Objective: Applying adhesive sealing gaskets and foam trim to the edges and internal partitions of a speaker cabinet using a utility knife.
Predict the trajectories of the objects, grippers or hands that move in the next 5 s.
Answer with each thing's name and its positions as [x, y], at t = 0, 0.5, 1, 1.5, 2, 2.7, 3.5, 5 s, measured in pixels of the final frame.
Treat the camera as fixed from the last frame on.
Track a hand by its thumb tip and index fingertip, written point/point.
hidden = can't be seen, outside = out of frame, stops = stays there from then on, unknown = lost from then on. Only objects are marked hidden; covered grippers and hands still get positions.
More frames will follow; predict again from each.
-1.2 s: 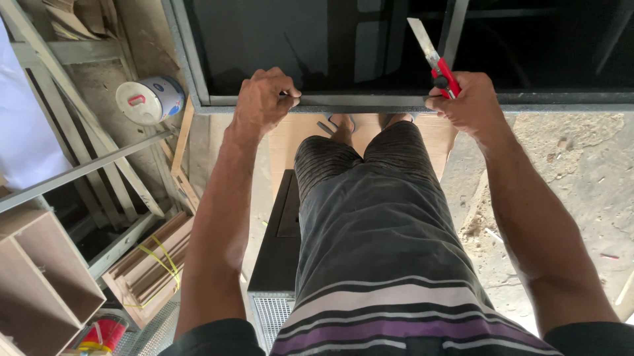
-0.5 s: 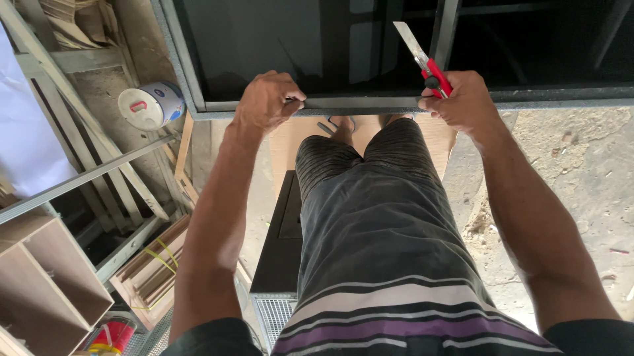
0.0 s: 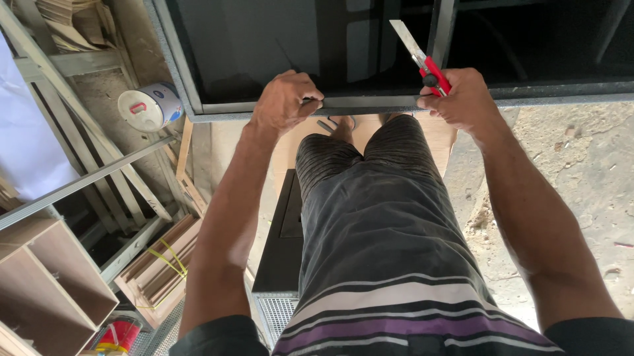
red utility knife: [422, 60] [423, 62] [422, 63] [422, 62] [430, 59] [432, 61] [468, 62] [470, 69]
left hand: [318, 100]/[319, 102] [342, 96]/[341, 100] [362, 99]/[358, 102] [382, 100]/[378, 99] [385, 100]/[388, 95] [397, 100]/[404, 91] [411, 93]/[405, 94] [412, 99]/[410, 93]
right hand: [424, 104]/[425, 92] [426, 103]/[425, 92] [427, 104]/[424, 93] [424, 104]/[425, 94] [429, 100]/[430, 92] [430, 100]/[431, 88] [442, 96]/[449, 86] [446, 100]/[454, 91]

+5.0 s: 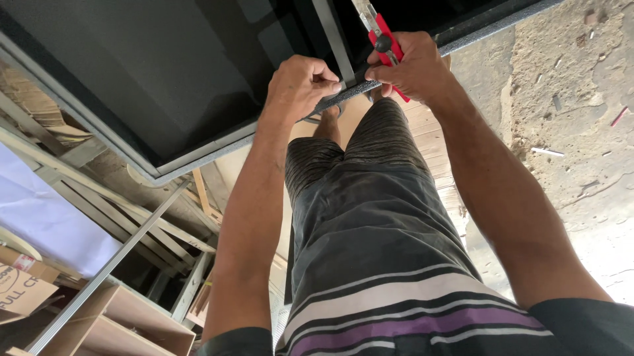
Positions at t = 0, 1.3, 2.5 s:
left hand: [337, 88]/[334, 82] [338, 87]/[333, 82] [309, 104]/[318, 85]

